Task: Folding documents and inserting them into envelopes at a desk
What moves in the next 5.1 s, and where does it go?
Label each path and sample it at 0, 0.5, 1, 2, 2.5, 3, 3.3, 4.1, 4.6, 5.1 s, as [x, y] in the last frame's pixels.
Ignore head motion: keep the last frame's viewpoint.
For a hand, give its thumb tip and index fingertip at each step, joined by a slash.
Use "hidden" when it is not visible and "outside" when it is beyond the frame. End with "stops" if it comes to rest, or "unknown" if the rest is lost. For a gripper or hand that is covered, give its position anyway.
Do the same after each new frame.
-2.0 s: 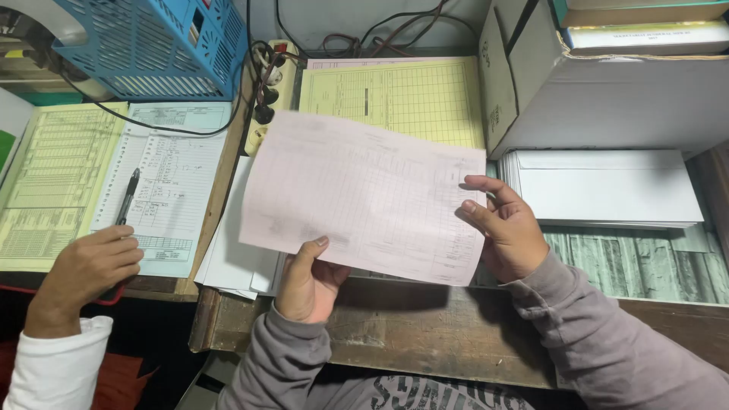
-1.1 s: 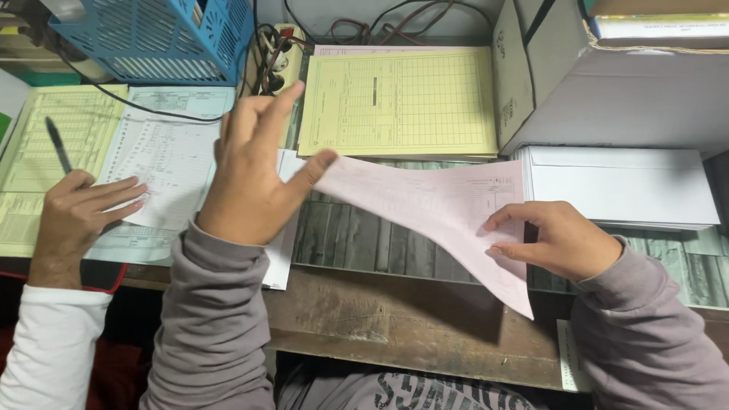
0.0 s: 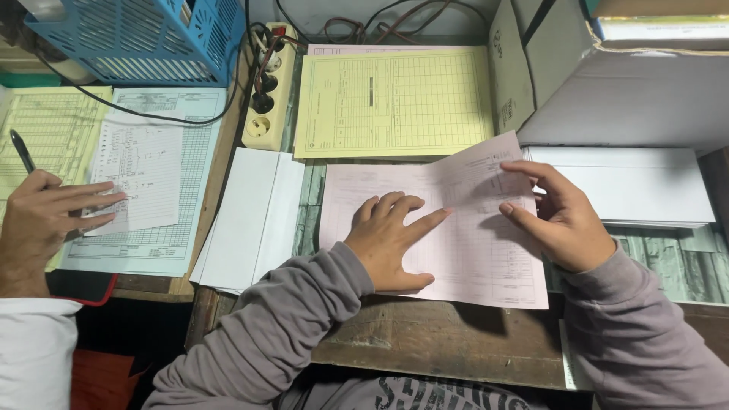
pink printed form: [433, 231] [413, 227] [403, 232] [392, 233] [392, 230] [390, 229] stops
left hand: [432, 279]/[449, 211] [430, 285]/[428, 215] [428, 302]/[426, 235] [425, 276]/[419, 199] [423, 276]/[422, 202] [421, 279]/[420, 202] [426, 282]/[418, 201] [421, 283]/[413, 201] stops
right hand: [505, 208]/[503, 167] [470, 253]/[462, 187] [443, 257]/[440, 222] [443, 272]/[431, 221] [439, 266]/[439, 203] [437, 269]/[438, 205] [437, 268]/[438, 204] [433, 278]/[436, 206] stops

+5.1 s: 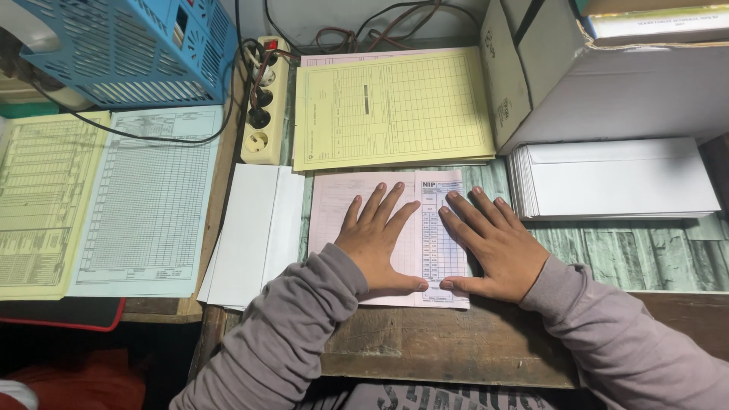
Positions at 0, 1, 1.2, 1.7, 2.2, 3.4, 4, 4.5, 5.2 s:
pink printed form: [391, 239] [391, 237] [391, 237] [390, 238] [390, 239] [424, 247] [422, 221] [424, 231] [412, 238]
left hand: [429, 289]/[415, 205] [428, 292]/[415, 205] [427, 292]/[414, 205] [428, 292]/[415, 205] [427, 289]/[417, 204] [416, 227]/[405, 193] [275, 190]/[313, 202] [345, 195]/[329, 215] [299, 183]/[291, 162]
right hand: [441, 288]/[440, 212] [479, 289]/[460, 247] [460, 246]/[453, 204] [478, 282]/[455, 231] [491, 317]/[473, 299] [481, 231]/[479, 207] [501, 253]/[531, 240] [473, 269]/[467, 254] [469, 304]/[448, 270]

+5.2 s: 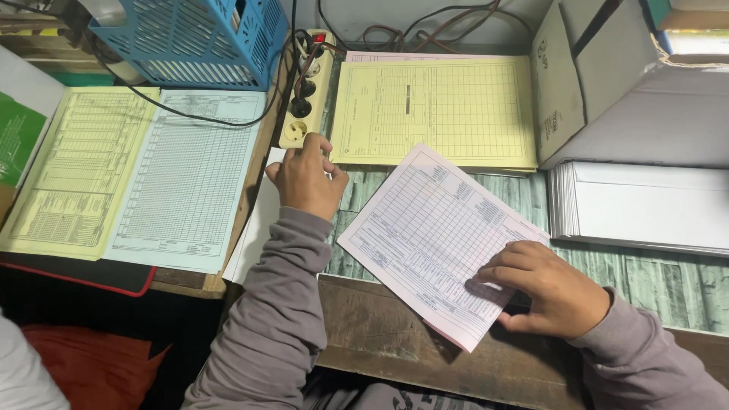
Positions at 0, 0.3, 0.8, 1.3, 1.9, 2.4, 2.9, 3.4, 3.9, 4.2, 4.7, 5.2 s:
pink printed form: [442, 243] [443, 243] [443, 243] [445, 243] [447, 265] [444, 253] [444, 253] [441, 252] [437, 247] stops
left hand: [333, 175]/[329, 153] [327, 178]/[316, 120] [326, 177]/[313, 112] [368, 172]/[333, 101] [442, 280]/[457, 248] [442, 276]/[444, 246] [447, 251]/[423, 243] [441, 245]/[412, 240] [462, 286]/[465, 234] [478, 295]/[484, 230] [479, 255]/[476, 233] [469, 272]/[468, 232]
right hand: [495, 317]/[476, 280] [495, 317]/[478, 279] [495, 317]/[475, 280] [495, 318]/[476, 280] [488, 279]/[492, 262] [494, 280]/[490, 251] [492, 279]/[489, 253] [491, 272]/[486, 244] [487, 267]/[482, 235] [469, 293]/[477, 228] [387, 312]/[384, 251] [411, 271]/[405, 223]

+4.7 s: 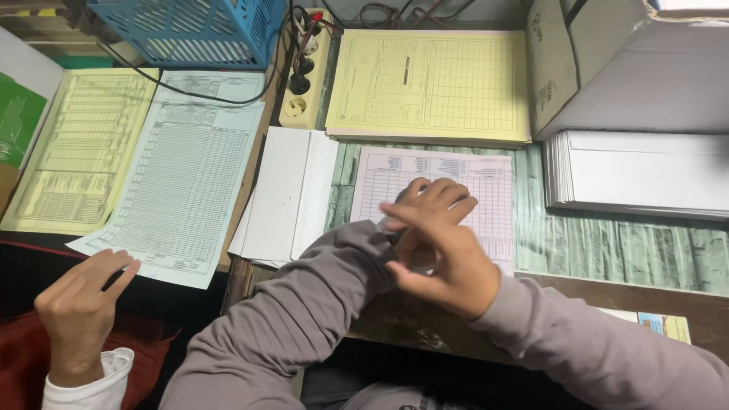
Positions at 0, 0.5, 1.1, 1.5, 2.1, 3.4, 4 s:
left hand: [475, 222]/[472, 203] [467, 240]/[464, 202] [483, 263]/[482, 194] [461, 231]/[455, 204] [438, 218]/[452, 196] [448, 237]/[451, 175] [442, 229]/[445, 171]
right hand: [387, 271]/[383, 211] [409, 232]/[403, 184] [492, 215]/[512, 161] [505, 207]/[522, 157] [476, 227]/[476, 207] [462, 237]/[459, 197] [466, 247]/[472, 183]

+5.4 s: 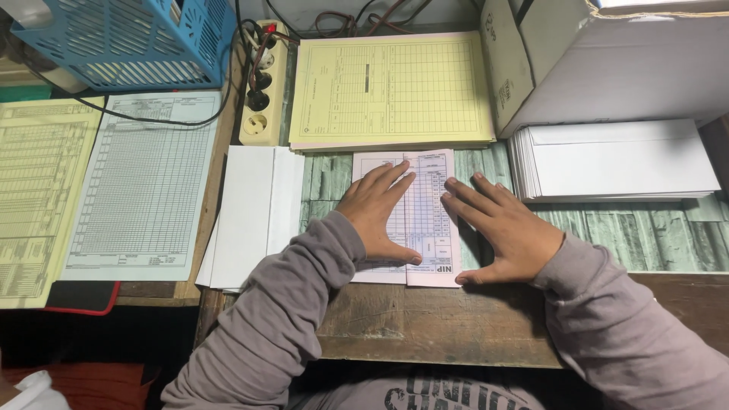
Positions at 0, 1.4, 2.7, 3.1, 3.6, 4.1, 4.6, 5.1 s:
pink printed form: [404, 218] [408, 219] [454, 195] [418, 213] [416, 218] [438, 219] stops
left hand: [421, 264]/[412, 176] [419, 263]/[413, 174] [350, 152]/[360, 174] [385, 172]/[379, 167] [391, 200]/[374, 169] [430, 218]/[432, 193] [434, 234]/[435, 195] [438, 258]/[436, 202]
right hand: [453, 286]/[442, 199] [448, 360]/[483, 343] [503, 207]/[505, 192] [456, 227]/[456, 227] [441, 243]/[440, 194] [451, 249]/[442, 200] [463, 255]/[452, 186] [465, 267]/[455, 173]

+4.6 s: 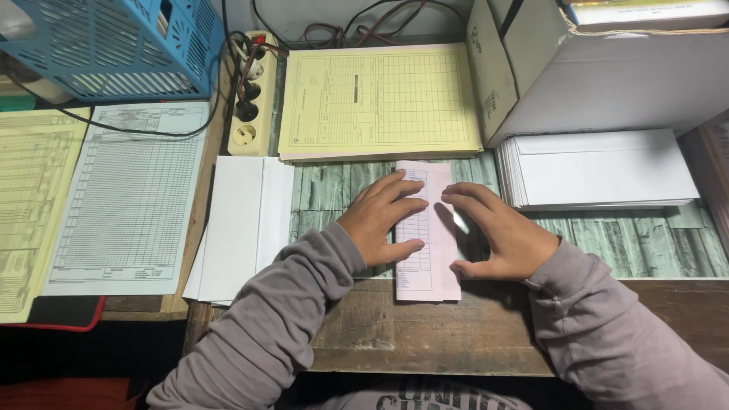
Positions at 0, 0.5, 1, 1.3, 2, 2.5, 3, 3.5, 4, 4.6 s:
left hand: [423, 245]/[424, 206] [427, 269]/[425, 212] [437, 266]/[437, 200] [440, 265]/[438, 199] [440, 265]/[436, 199] [440, 266]/[438, 202] [441, 268]/[436, 208] [438, 272]/[436, 193] [436, 268]/[419, 177] [415, 239]/[407, 177]
right hand: [451, 266]/[440, 196] [454, 277]/[442, 184] [454, 278]/[445, 181] [453, 279]/[444, 182] [457, 257]/[449, 179] [458, 258]/[448, 182] [458, 257]/[445, 183] [458, 234]/[439, 193] [431, 259]/[437, 198] [432, 260]/[438, 199]

